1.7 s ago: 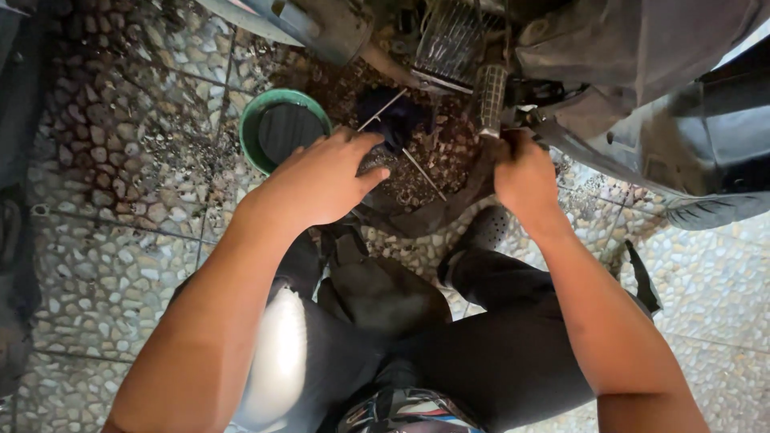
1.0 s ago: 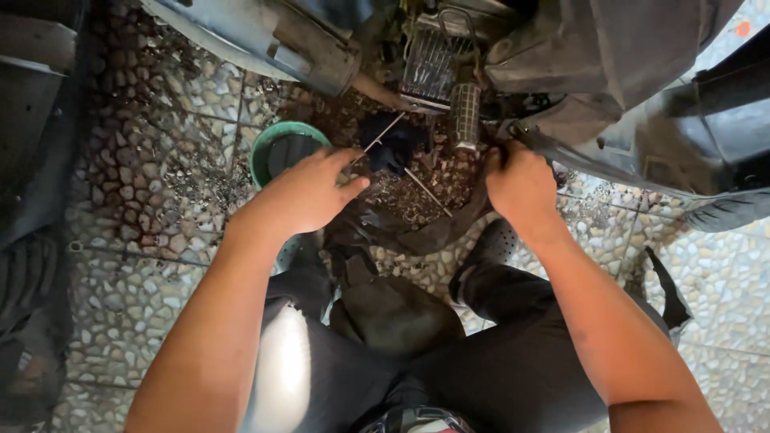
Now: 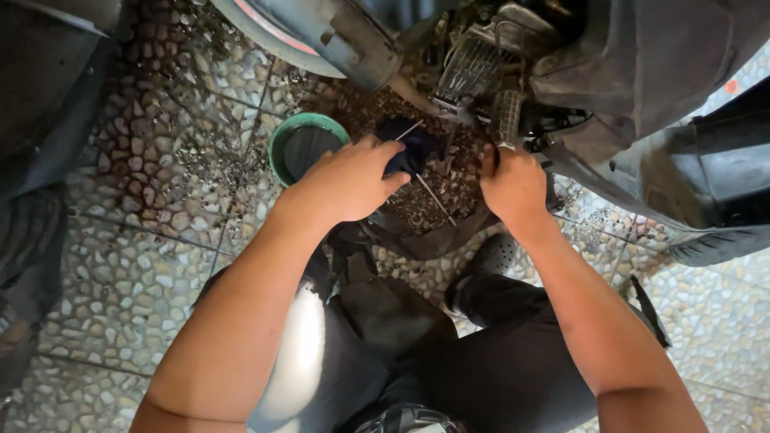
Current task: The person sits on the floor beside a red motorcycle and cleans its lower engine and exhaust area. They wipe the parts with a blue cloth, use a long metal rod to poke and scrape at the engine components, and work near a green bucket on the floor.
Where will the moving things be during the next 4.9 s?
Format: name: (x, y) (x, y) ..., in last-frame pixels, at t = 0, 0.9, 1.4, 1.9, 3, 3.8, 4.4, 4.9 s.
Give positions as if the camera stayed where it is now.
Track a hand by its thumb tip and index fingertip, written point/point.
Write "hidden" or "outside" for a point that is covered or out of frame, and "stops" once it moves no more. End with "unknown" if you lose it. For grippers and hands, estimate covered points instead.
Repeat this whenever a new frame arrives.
metal T-handle socket wrench: (423, 183) (423, 183) (423, 183) (423, 183) (427, 194) (456, 140) (486, 137) (500, 115)
small dark cleaning brush: (472, 126) (450, 170) (418, 216) (402, 239) (397, 231) stops
left hand: (405, 180)/(398, 146) (396, 168)/(387, 131) (393, 162)/(383, 128) (400, 162)/(390, 131) (404, 167)/(395, 136) (400, 137)/(383, 102) (398, 96)/(402, 78) (434, 98)/(416, 44)
right hand: (488, 151)/(496, 157) (468, 181)/(470, 167) (454, 224)/(459, 228) (408, 255)/(413, 247) (437, 213)/(449, 214) (491, 209)/(498, 218) (494, 218)/(496, 209) (497, 210)/(490, 223)

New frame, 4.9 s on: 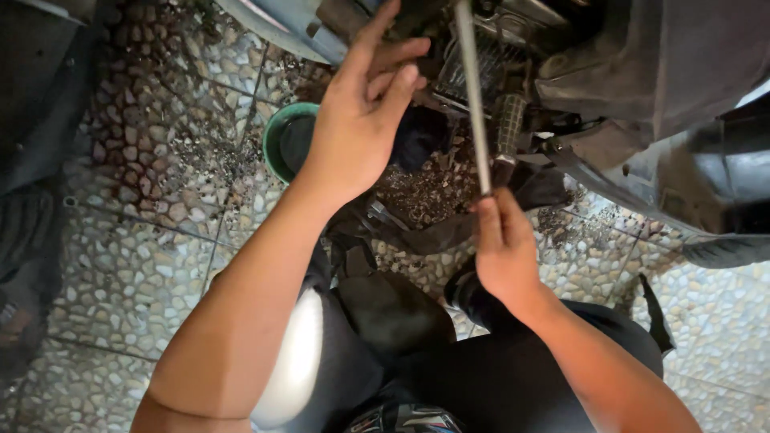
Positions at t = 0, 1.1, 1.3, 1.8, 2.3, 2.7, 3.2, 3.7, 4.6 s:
metal T-handle socket wrench: hidden (338, 48) (340, 45) (333, 39) (340, 44) (360, 47) (350, 45) (397, 42) hidden
left hand: (410, 76)/(391, 10) (309, 41)/(311, 24) (306, 39)/(309, 26) (304, 44)/(308, 32) (302, 42)/(308, 27) (299, 45)/(306, 28) (300, 44)/(305, 30) (307, 48)/(304, 18) (304, 45)/(316, 18)
right hand: (483, 203)/(476, 216) (493, 155)/(479, 180) (486, 152)/(473, 178) (484, 150)/(470, 178) (485, 156)/(470, 185) (493, 153)/(478, 182) (485, 156)/(471, 186) (500, 157)/(483, 186) (459, 199)/(453, 216)

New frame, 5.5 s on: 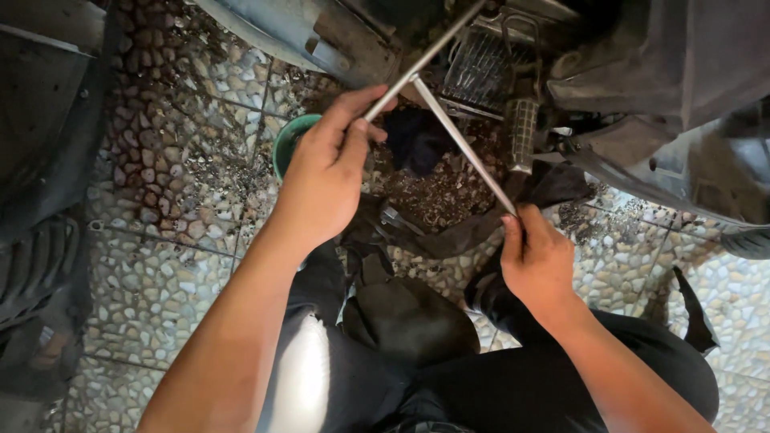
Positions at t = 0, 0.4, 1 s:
left hand: (364, 126)/(382, 90) (384, 127)/(386, 87) (311, 107)/(308, 76)

